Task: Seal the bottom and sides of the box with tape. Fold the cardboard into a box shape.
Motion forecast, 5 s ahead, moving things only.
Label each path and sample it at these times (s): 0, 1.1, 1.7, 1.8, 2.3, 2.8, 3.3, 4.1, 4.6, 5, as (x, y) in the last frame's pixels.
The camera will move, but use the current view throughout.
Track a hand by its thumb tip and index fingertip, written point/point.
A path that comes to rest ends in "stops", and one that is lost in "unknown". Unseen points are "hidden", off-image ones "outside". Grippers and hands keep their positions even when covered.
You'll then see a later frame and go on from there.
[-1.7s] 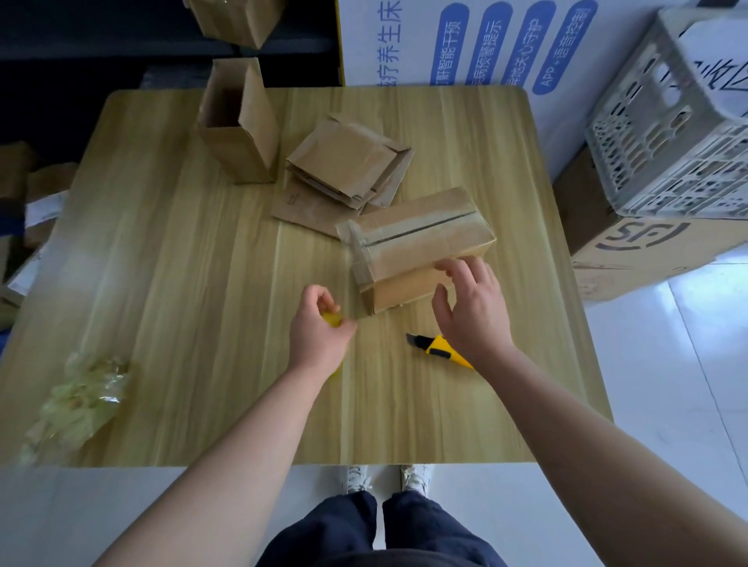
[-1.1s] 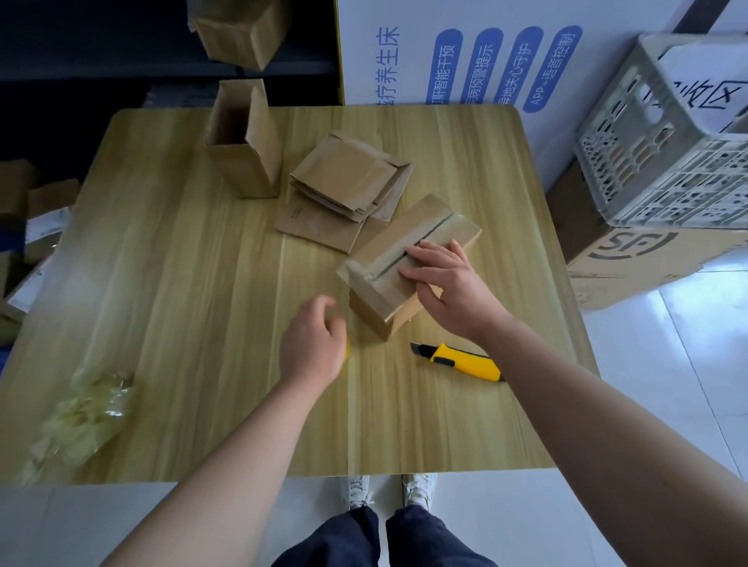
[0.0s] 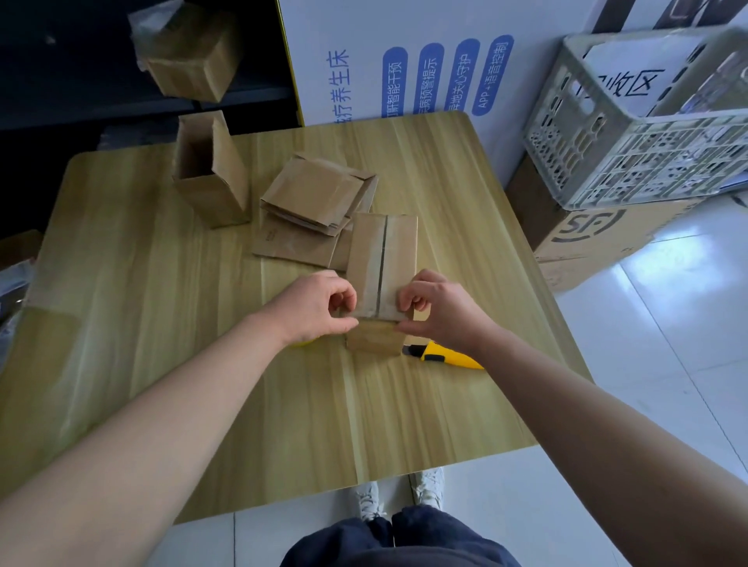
taped brown cardboard box: (382, 278) (382, 273) (386, 271) (386, 271) (383, 270) (388, 250) (389, 232) (406, 226) (422, 136) (374, 116)
small folding cardboard box: (314, 194) (314, 194) (314, 194) (314, 194) (314, 194) (314, 194) (314, 194) (314, 194) (328, 171) (325, 195)
large flattened cardboard piece: (302, 241) (302, 241) (302, 241) (302, 241) (302, 241) (302, 241) (302, 241) (302, 241) (327, 242) (320, 266)
left hand: (357, 324)/(351, 313) (358, 317)/(354, 309) (345, 321)/(347, 310) (343, 319)/(346, 310) (381, 297)/(344, 278) (356, 285)/(349, 252) (373, 244)/(377, 248) (404, 242)/(405, 248) (334, 163)/(312, 160) (312, 183)/(285, 172)
right hand: (399, 330)/(405, 313) (417, 315)/(408, 291) (430, 300)/(410, 283) (429, 301)/(408, 284) (400, 300)/(404, 280) (431, 233)/(417, 245) (439, 267)/(422, 246) (429, 229)/(419, 244) (455, 154)/(445, 167) (408, 124)/(397, 140)

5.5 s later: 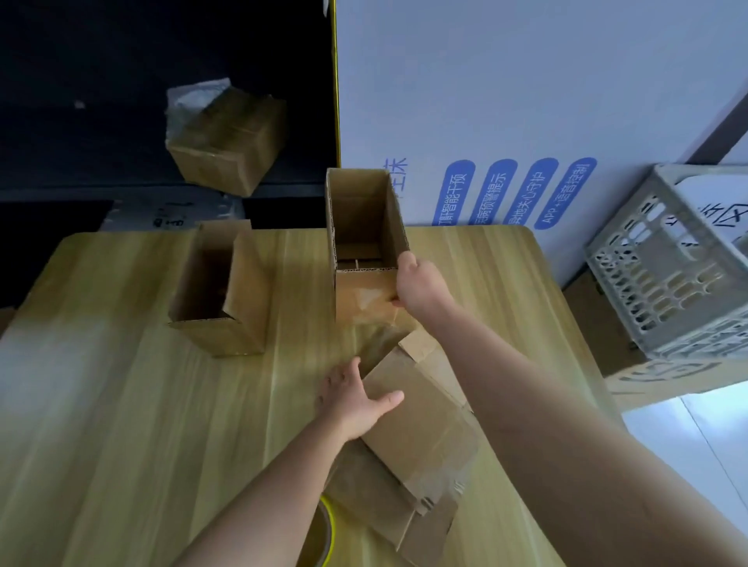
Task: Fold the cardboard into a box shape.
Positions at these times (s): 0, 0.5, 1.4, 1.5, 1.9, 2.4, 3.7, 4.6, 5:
taped brown cardboard box: (365, 246) (320, 271) stops
small folding cardboard box: (417, 421) (393, 429) (405, 417) (411, 414) (432, 419) (471, 524) outside outside outside
large flattened cardboard piece: (388, 500) (411, 467) stops
left hand: (396, 388)/(352, 356) (276, 293)/(288, 297) (357, 388)/(334, 356) (377, 407)/(353, 368) (401, 425)/(369, 375) (409, 510)/(372, 514) outside outside outside
right hand: (410, 260)/(393, 278) (353, 284)/(346, 311) (428, 390)/(453, 355) (440, 432)/(466, 390) (453, 463)/(482, 413) (593, 540)/(595, 469) outside outside outside

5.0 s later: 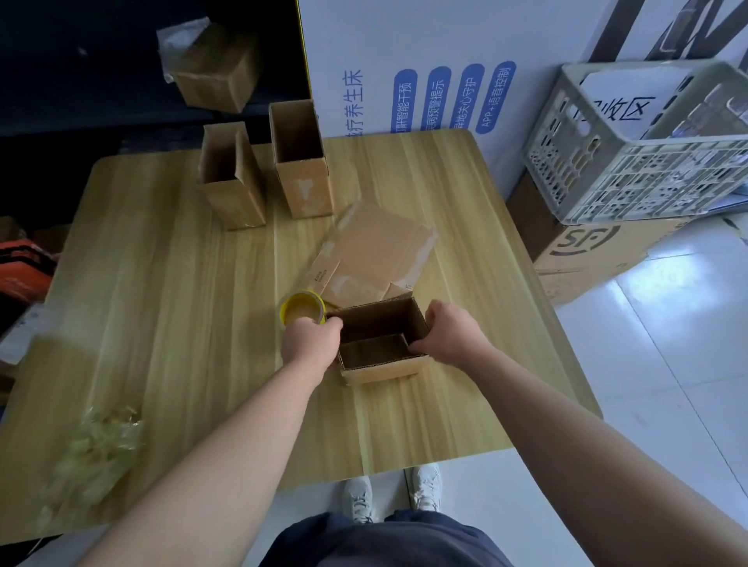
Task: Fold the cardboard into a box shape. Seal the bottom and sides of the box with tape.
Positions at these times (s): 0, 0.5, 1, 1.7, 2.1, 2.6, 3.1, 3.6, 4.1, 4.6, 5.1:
small folding cardboard box: (380, 340) (382, 337) (381, 338) (383, 341) (385, 344) (390, 342) (379, 344) (375, 343) (388, 358) stops
yellow tape roll: (302, 310) (302, 310) (302, 310) (302, 310) (302, 310) (302, 310) (302, 310) (303, 318) (364, 314) (373, 333) (379, 335)
left hand: (338, 322)/(329, 337) (368, 331)/(336, 328) (360, 329)/(362, 324) (361, 348)/(340, 303) (360, 345)/(354, 326) (368, 334)/(357, 320) (350, 322)/(347, 322) (306, 333)/(310, 325) (363, 348)/(367, 331) (368, 369)/(386, 356) (379, 305)/(362, 316)
right hand: (413, 347)/(427, 328) (398, 340)/(425, 323) (401, 325)/(416, 328) (431, 322)/(407, 306) (408, 364)/(405, 320) (407, 362)/(406, 322) (389, 338)/(389, 334) (388, 337)/(385, 330) (387, 332)/(377, 328) (388, 324)/(390, 324) (393, 319)/(394, 326)

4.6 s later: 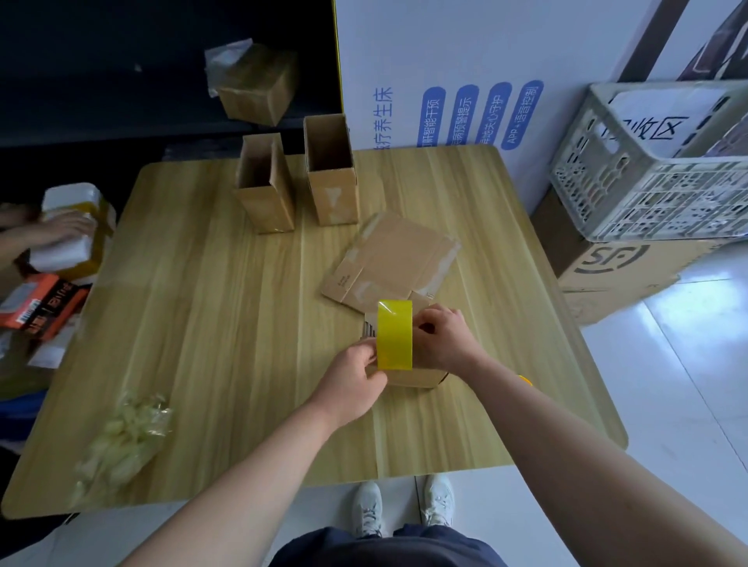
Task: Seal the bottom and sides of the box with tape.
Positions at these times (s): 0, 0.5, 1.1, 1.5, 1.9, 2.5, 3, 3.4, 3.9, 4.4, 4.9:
small folding cardboard box: (413, 362) (410, 366) (408, 363) (408, 363) (404, 362) (403, 355) (400, 352) (403, 360) stops
yellow tape roll: (395, 334) (400, 338) (394, 328) (394, 329) (401, 322) (392, 309) (396, 288) (411, 325) (417, 313) (422, 323) (409, 328)
left hand: (388, 369)/(407, 357) (403, 306)/(386, 316) (374, 287)/(374, 292) (355, 283)/(355, 290) (363, 275)/(361, 280) (357, 310)/(336, 305) (364, 308)/(351, 298) (375, 320)/(361, 309) (391, 329)/(376, 321) (383, 326)/(368, 315) (362, 324)/(348, 317)
right hand: (409, 328)/(410, 328) (414, 323)/(414, 330) (410, 326)/(414, 327) (407, 315)/(401, 332) (424, 323)/(411, 337) (426, 329)/(419, 293) (412, 353)/(422, 305) (421, 342)/(424, 308) (441, 318)/(439, 309) (442, 333)/(442, 321) (421, 339)/(432, 323)

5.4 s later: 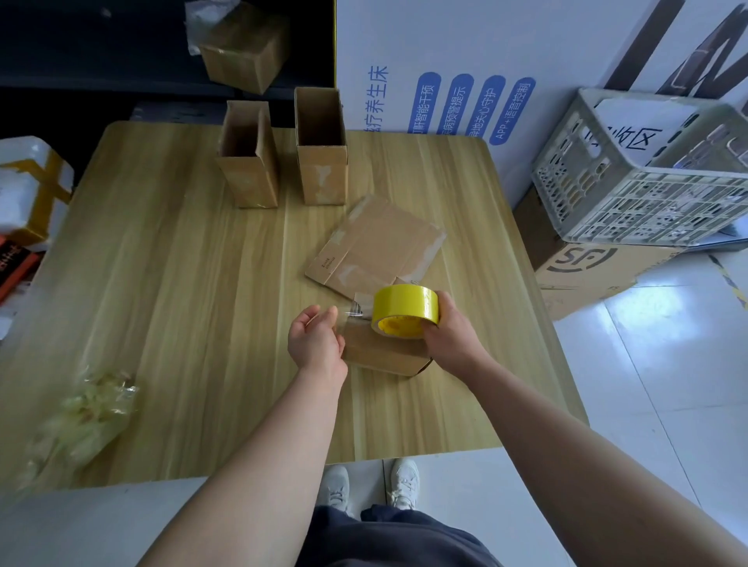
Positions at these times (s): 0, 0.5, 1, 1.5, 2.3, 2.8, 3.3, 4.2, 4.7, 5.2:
small folding cardboard box: (383, 344) (382, 341) (384, 342) (394, 343) (412, 328) (413, 324) (420, 323) (437, 306) stops
yellow tape roll: (406, 310) (404, 313) (405, 315) (403, 314) (475, 341) (449, 359) (430, 374) (425, 376) (412, 382) (399, 384)
yellow utility knife: (508, 366) (508, 366) (508, 366) (508, 366) (508, 366) (508, 366) (508, 366) (508, 366) (476, 344) (510, 335)
left hand: (336, 312)/(321, 309) (339, 313)/(327, 309) (345, 324)/(343, 324) (373, 365)/(381, 286) (370, 361)/(386, 298) (359, 354)/(384, 294) (404, 324)/(382, 278) (424, 370)/(401, 386) (403, 364)/(397, 354) (403, 343)/(393, 344)
right hand: (430, 321)/(422, 302) (423, 328)/(423, 302) (423, 329)/(422, 304) (420, 326)/(421, 302) (490, 338)/(488, 330) (437, 358)/(446, 342) (419, 353)/(429, 368) (429, 359)/(436, 378) (465, 358)/(462, 338) (483, 333)/(480, 333)

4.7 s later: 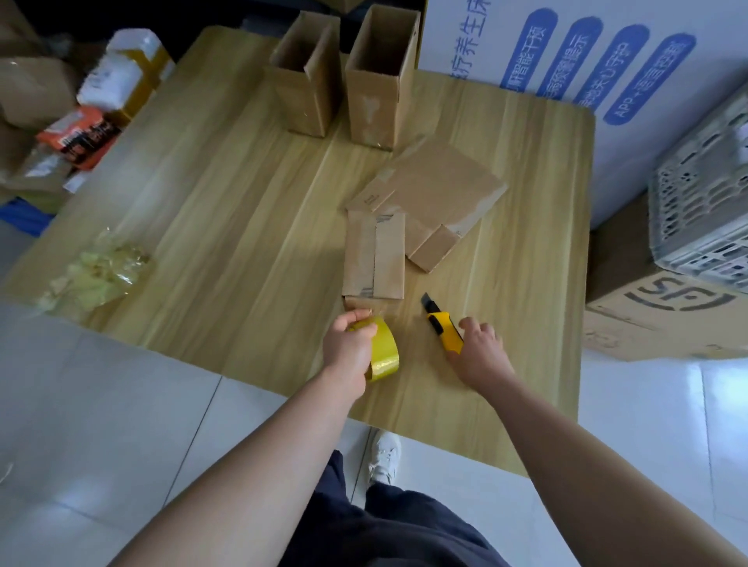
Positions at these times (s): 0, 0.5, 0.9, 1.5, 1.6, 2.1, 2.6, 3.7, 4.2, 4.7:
small folding cardboard box: (374, 260) (374, 260) (374, 260) (374, 260) (374, 260) (374, 260) (367, 239) (369, 284) stops
yellow tape roll: (376, 348) (363, 346) (360, 344) (348, 344) (346, 341) (338, 349) (313, 331) (350, 219) (457, 247) (458, 248)
yellow utility knife: (448, 331) (465, 327) (389, 317) (385, 303) (390, 307) (445, 344) hidden (456, 341) stops
left hand: (375, 328)/(371, 315) (381, 305)/(374, 305) (378, 311)/(372, 314) (374, 317)/(372, 316) (373, 309)/(368, 311) (368, 317)/(361, 319) (343, 307)/(332, 307) (350, 163)/(353, 175) (351, 194)/(345, 197) (359, 202)/(353, 206)
right hand: (452, 349)/(460, 328) (463, 323)/(466, 323) (408, 305)/(386, 289) (406, 295)/(404, 302) (405, 304)/(401, 303) (452, 348)/(450, 336) (356, 279)/(376, 238) (341, 232)/(360, 250) (455, 214)/(479, 248) (453, 221)/(474, 248)

